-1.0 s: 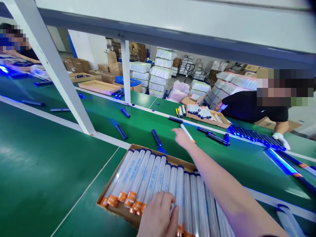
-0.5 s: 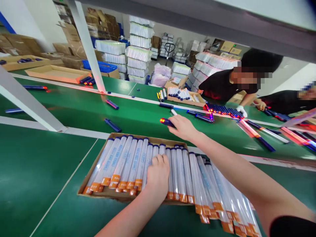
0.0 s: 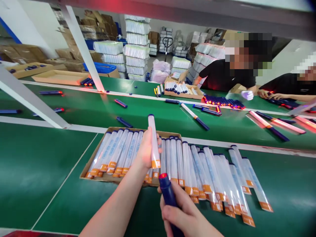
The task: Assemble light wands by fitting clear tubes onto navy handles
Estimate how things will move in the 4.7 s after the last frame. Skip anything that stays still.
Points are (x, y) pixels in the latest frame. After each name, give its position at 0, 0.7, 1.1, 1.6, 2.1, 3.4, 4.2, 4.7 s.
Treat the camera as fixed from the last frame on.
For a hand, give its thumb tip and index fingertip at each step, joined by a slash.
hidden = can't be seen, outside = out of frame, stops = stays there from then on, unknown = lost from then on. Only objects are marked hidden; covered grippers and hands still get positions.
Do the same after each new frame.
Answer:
navy wand handle: (169, 201) (168, 202) (163, 202) (184, 115) (198, 122) (198, 122) (198, 122) hidden
clear tube with orange band: (154, 142) (151, 141) (146, 145) (173, 105) (182, 110) (182, 110) (182, 110) hidden
navy wand handle: (124, 122) (124, 122) (124, 122) (124, 122) (162, 113) (166, 195) (164, 200) (196, 118)
clear tube with orange band: hidden hidden hidden hidden (154, 145) (154, 146) (155, 145) (186, 105)
left hand: (155, 127)/(155, 132) (155, 126)/(152, 134) (156, 132)/(151, 139) (150, 154)/(150, 151) (148, 147)/(151, 140) (155, 129)/(157, 136) (157, 132)/(154, 139) (157, 153)/(153, 151)
right hand: (164, 202)/(161, 193) (159, 183)/(156, 197) (157, 186)/(151, 195) (180, 117)/(182, 117) (166, 122)/(166, 120) (160, 189)/(156, 186) (153, 186)/(155, 183) (190, 118)/(193, 118)

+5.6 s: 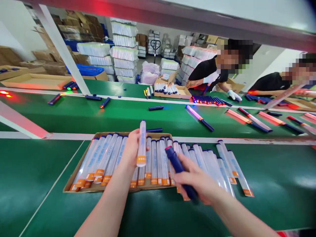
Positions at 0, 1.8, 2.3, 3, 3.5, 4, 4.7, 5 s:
navy wand handle: (180, 172) (159, 128) (197, 129) stops
clear tube with orange band: (142, 144) (148, 106) (181, 116) stops
navy wand handle: (154, 130) (154, 130) (206, 131) (193, 162) (161, 180) (130, 211) (129, 203) (131, 206)
clear tube with orange band: hidden hidden hidden (139, 146) (133, 143) (93, 160) (90, 159) (103, 157)
left hand: (144, 134)/(145, 132) (137, 136)/(135, 139) unknown
right hand: (173, 177)/(169, 164) (158, 133)/(162, 132) (202, 130)/(203, 128) (186, 161)/(180, 155) (158, 183)/(156, 177) (136, 199)/(135, 205) (131, 201)/(135, 189) (135, 199)/(131, 192)

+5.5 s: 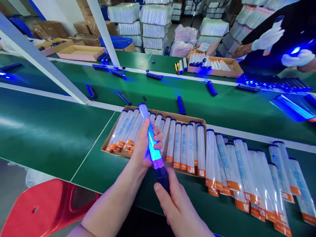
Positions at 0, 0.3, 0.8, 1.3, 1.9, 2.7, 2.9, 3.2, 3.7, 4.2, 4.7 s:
navy wand handle: (164, 184) (166, 185) (183, 117) (250, 108) stops
clear tube with orange band: (151, 136) (157, 137) (171, 86) (236, 92) stops
navy wand handle: (181, 105) (181, 105) (181, 105) (219, 109) (199, 175) (168, 181) (170, 177) (169, 175) (208, 94) (310, 118) (310, 118)
clear tube with orange band: hidden hidden hidden (148, 111) hidden (152, 116) (155, 115) (152, 120) (194, 82) (274, 98) (274, 98)
navy wand handle: (91, 92) (91, 92) (91, 92) (91, 92) (91, 92) (91, 92) (91, 92) (91, 92) (91, 92) (202, 92) (205, 185)
left hand: (151, 116)/(153, 125) (155, 118)/(156, 128) (153, 117)/(151, 121) (153, 131)/(156, 126) (164, 106)/(163, 108) (148, 108)/(157, 113) (148, 105)/(154, 113) (158, 106)/(161, 117) (161, 136)/(160, 135) (168, 134)/(165, 127) (167, 103)/(164, 109)
right hand: (155, 183)/(156, 169) (156, 178)/(157, 168) (177, 123)/(179, 126) (213, 108)/(218, 107) (181, 178)/(182, 163) (166, 171)/(162, 167) (166, 171)/(164, 165) (166, 167)/(165, 164) (200, 100)/(204, 100) (197, 108)/(198, 104) (198, 176)/(188, 162)

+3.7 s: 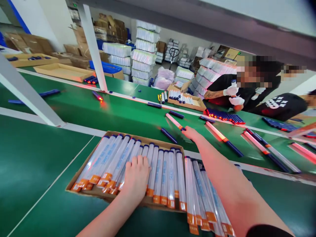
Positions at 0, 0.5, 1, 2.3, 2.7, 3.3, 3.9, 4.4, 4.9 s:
navy wand handle: (185, 130) (243, 158) (243, 158) (243, 158) (243, 158) hidden hidden hidden hidden
clear tube with orange band: (174, 121) (223, 142) (223, 142) (223, 142) (223, 142) hidden hidden hidden hidden
navy wand handle: (169, 136) (179, 130) (191, 232) hidden hidden (248, 160) stops
clear tube with orange band: hidden (147, 164) (168, 186) (158, 182) (203, 160) (233, 146) stops
navy wand handle: hidden hidden (104, 128) (104, 128) (104, 128) (107, 122) (175, 145) (193, 218) outside
clear tube with orange band: hidden hidden hidden hidden hidden hidden (140, 157) (145, 165) (137, 152)
left hand: (145, 167)/(144, 165) (153, 163)/(149, 156) (153, 137)/(150, 141) (144, 142)/(147, 149) (142, 143)/(143, 149) (134, 164)/(134, 163) (137, 156)/(139, 154) (145, 161)/(146, 154) (142, 145)/(139, 142)
right hand: (180, 130)/(183, 130) (177, 136)/(179, 133) (182, 216)/(172, 199) unknown

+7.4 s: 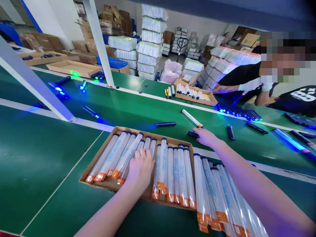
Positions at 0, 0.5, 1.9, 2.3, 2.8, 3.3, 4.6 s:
navy wand handle: (194, 134) (204, 140) (174, 236) (189, 236) (215, 228) (170, 147) (170, 163)
clear tube with orange band: (145, 151) (143, 147) (153, 160) (149, 165) (155, 174) (113, 178) (153, 159)
navy wand handle: (91, 112) (91, 112) (91, 112) (91, 112) (91, 112) (91, 112) (201, 217)
left hand: (151, 160)/(147, 156) (149, 145)/(144, 139) (150, 133)/(152, 141) (142, 139)/(145, 144) (148, 151)/(147, 158) (119, 154)/(119, 162) (149, 133)/(153, 141)
right hand: (194, 139)/(193, 134) (203, 145)/(200, 137) (168, 208)/(158, 210) (188, 204)/(174, 220) outside (168, 151)/(169, 144) (186, 216)/(181, 191)

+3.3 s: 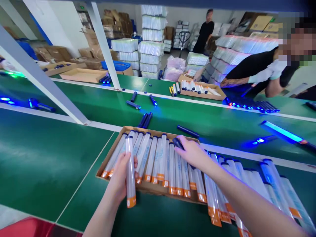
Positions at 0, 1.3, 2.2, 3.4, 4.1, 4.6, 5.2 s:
navy wand handle: (179, 144) (181, 158) stops
clear tube with orange band: (130, 171) (165, 153) (164, 156) (225, 129) stops
navy wand handle: (189, 132) (217, 206) (186, 215) (247, 146) stops
navy wand handle: (133, 105) (133, 105) (133, 105) (222, 121) (184, 209) (182, 228) (173, 208)
clear tube with orange band: hidden hidden hidden (161, 146) (162, 150) (162, 155) (157, 155)
left hand: (132, 151)/(133, 158) (158, 130)/(163, 137) (161, 132)/(163, 140) (162, 151)/(160, 150) (159, 139)/(163, 142) (156, 135)/(165, 145) (154, 136)/(159, 148)
right hand: (177, 147)/(178, 140) (200, 206)/(194, 184) (171, 210)/(169, 198) (216, 120)/(222, 109) (175, 209)/(172, 186) (179, 211)/(163, 214) (164, 194)/(161, 201)

